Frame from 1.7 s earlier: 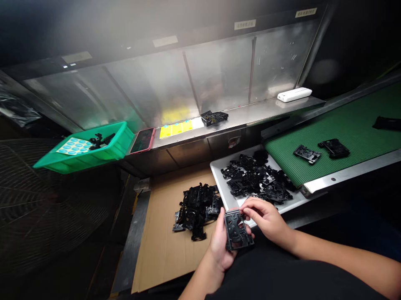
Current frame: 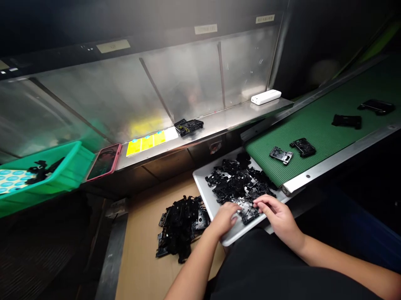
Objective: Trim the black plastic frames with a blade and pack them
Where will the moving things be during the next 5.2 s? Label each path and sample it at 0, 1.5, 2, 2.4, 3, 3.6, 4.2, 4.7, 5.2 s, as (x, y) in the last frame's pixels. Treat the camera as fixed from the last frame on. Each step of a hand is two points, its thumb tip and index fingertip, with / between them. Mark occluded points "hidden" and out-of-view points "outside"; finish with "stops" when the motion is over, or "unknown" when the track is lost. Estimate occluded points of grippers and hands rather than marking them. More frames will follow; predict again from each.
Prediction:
small trimming blade: (254, 205) (224, 253) (244, 217) (252, 212) (254, 213) (238, 235) (228, 266) (230, 253) (249, 222)
black plastic frame: (246, 212) (226, 242) (172, 218) hidden hidden hidden hidden hidden hidden
black plastic frame: hidden hidden (235, 219) (235, 219) (237, 210) (232, 249) (228, 263) (221, 251) (159, 220)
left hand: (238, 217)/(238, 208) (211, 223)/(231, 217) (179, 210)/(168, 203) (214, 213)/(217, 204) (244, 209)/(241, 204) (218, 219)/(236, 216) (213, 229)/(236, 225) (223, 227)/(225, 218) (161, 208)/(152, 207)
right hand: (259, 203)/(254, 204) (230, 255)/(221, 258) (249, 216)/(244, 217) (256, 210)/(251, 210) (259, 212)/(253, 212) (243, 236)/(236, 239) (233, 266)/(226, 271) (236, 252)/(229, 256) (252, 220)/(247, 222)

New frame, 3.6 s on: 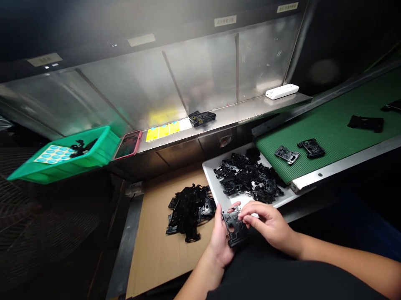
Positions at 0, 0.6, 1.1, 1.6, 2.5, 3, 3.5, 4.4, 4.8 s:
small trimming blade: (242, 217) (231, 241) (233, 232) (253, 209) (258, 201) (243, 207) (225, 233) (227, 224) (242, 208)
black plastic frame: (235, 226) (231, 237) (225, 227) (171, 200) hidden hidden hidden hidden hidden
black plastic frame: hidden hidden hidden hidden (224, 176) (232, 217) (226, 226) (214, 212) (182, 192)
left hand: (223, 203)/(241, 204) (219, 211)/(240, 212) (228, 212)/(230, 205) (172, 192)/(165, 190) (227, 174)/(227, 172) (233, 212)/(233, 208) (213, 211)/(229, 205) (215, 204)/(214, 196) (183, 185)/(176, 180)
right hand: (246, 219)/(240, 220) (235, 243)/(229, 245) (239, 232)/(232, 234) (256, 207)/(251, 209) (262, 200)/(257, 201) (250, 209)/(245, 211) (231, 233)/(224, 235) (232, 227)/(224, 228) (245, 208)/(240, 209)

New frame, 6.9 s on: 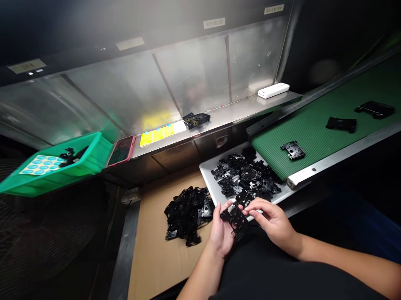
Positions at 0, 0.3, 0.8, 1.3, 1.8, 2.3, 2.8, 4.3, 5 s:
small trimming blade: (246, 212) (238, 222) (227, 233) (238, 214) (244, 204) (250, 199) (240, 209) (229, 237) (253, 196)
black plastic frame: (234, 220) (232, 228) (225, 226) (179, 199) (179, 198) (179, 198) (179, 198) (179, 198) hidden
black plastic frame: hidden hidden hidden (237, 209) (240, 210) (233, 205) (230, 226) (225, 224) (181, 186)
left hand: (222, 201)/(233, 202) (220, 206)/(235, 206) (217, 205)/(231, 208) (177, 189)/(171, 186) (242, 201)/(242, 197) (228, 193)/(235, 197) (215, 206)/(235, 208) (217, 207)/(226, 211) (222, 189)/(221, 184)
right hand: (251, 212)/(246, 213) (241, 223)/(235, 225) (232, 232)/(227, 234) (242, 213)/(238, 216) (249, 203)/(244, 203) (253, 198)/(248, 199) (245, 210)/(239, 212) (234, 236)/(229, 239) (257, 196)/(253, 196)

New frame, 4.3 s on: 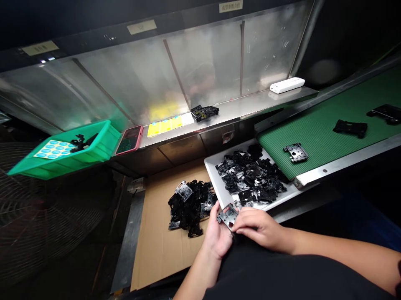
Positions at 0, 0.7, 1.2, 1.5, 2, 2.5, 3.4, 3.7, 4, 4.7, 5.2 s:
small trimming blade: (234, 231) (260, 193) (264, 194) (264, 194) (248, 212) (254, 211) (260, 207) (265, 203) (254, 208) (248, 211) (243, 217)
black plastic frame: (229, 218) (184, 178) stops
black plastic frame: hidden (245, 202) (250, 192) (248, 198) (245, 217) (205, 197) hidden hidden hidden hidden hidden
black plastic frame: hidden hidden hidden hidden hidden (249, 209) (245, 202) (243, 200) (245, 217) (243, 232) (242, 233)
left hand: (222, 201)/(230, 205) (226, 184)/(225, 179) (254, 195)/(251, 188) (239, 199)/(243, 188) (231, 206)/(245, 207) (210, 191)/(207, 186) unknown
right hand: (239, 230)/(234, 232) (264, 193)/(259, 192) (268, 193)/(262, 193) (268, 194)/(262, 194) (253, 212)/(247, 214) (257, 212)/(251, 213) (265, 207)/(260, 207) (269, 203)/(264, 204) (261, 208)/(255, 208) (253, 211)/(248, 214) (248, 218)/(241, 220)

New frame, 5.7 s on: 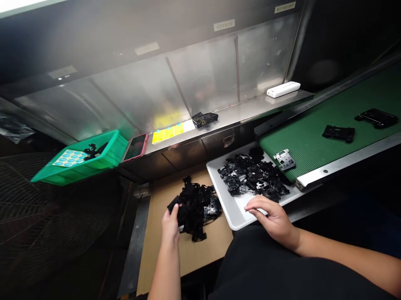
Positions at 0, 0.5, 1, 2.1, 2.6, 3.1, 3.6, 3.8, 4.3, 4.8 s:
small trimming blade: (248, 209) (258, 197) (262, 198) (239, 221) (234, 230) (234, 231) (235, 228) (243, 212) (257, 194) (260, 194)
black plastic frame: hidden (234, 181) (236, 185) (232, 225) (228, 227) (229, 226) (230, 222) (198, 198) hidden hidden
left hand: (180, 203)/(181, 202) (219, 194)/(218, 191) (241, 188)/(238, 184) (227, 205)/(240, 205) (225, 205)/(239, 207) (226, 205)/(241, 207) (228, 205)/(237, 205) (205, 195)/(197, 191) (201, 194)/(191, 189) (249, 188)/(243, 184)
right hand: (252, 210)/(246, 210) (261, 197)/(256, 198) (267, 198)/(261, 198) (241, 222)/(236, 223) (237, 231)/(232, 231) (237, 232)/(232, 233) (239, 229)/(233, 230) (247, 214)/(241, 213) (260, 194)/(255, 195) (262, 194)/(258, 195)

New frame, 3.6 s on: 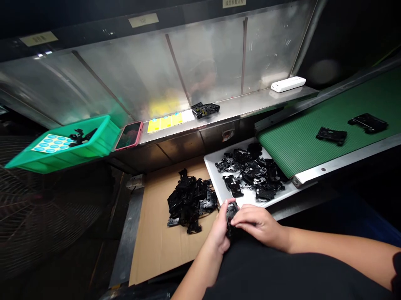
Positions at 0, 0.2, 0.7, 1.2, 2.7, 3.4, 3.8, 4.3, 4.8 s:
small trimming blade: (233, 223) (242, 208) (256, 190) (259, 190) (234, 217) (249, 204) (259, 201) (264, 200) (252, 202)
black plastic frame: (232, 218) (198, 193) hidden hidden hidden hidden hidden hidden hidden
black plastic frame: (232, 186) (232, 186) (232, 186) (236, 186) (231, 226) (180, 183) hidden hidden hidden
black plastic frame: hidden hidden hidden hidden (232, 179) (232, 179) (232, 178) (239, 181) (240, 216)
left hand: (226, 200)/(234, 200) (202, 190)/(194, 186) (197, 188)/(187, 183) (245, 184)/(240, 179) (219, 202)/(230, 205) (187, 180)/(180, 173) (238, 186)/(236, 180) (238, 182)/(237, 180) (230, 200)/(235, 204)
right hand: (238, 225)/(231, 226) (245, 209)/(240, 209) (259, 190)/(254, 191) (261, 190)/(256, 191) (238, 218)/(233, 219) (251, 203)/(247, 205) (261, 199)/(257, 200) (266, 198)/(261, 199) (255, 202)/(250, 203)

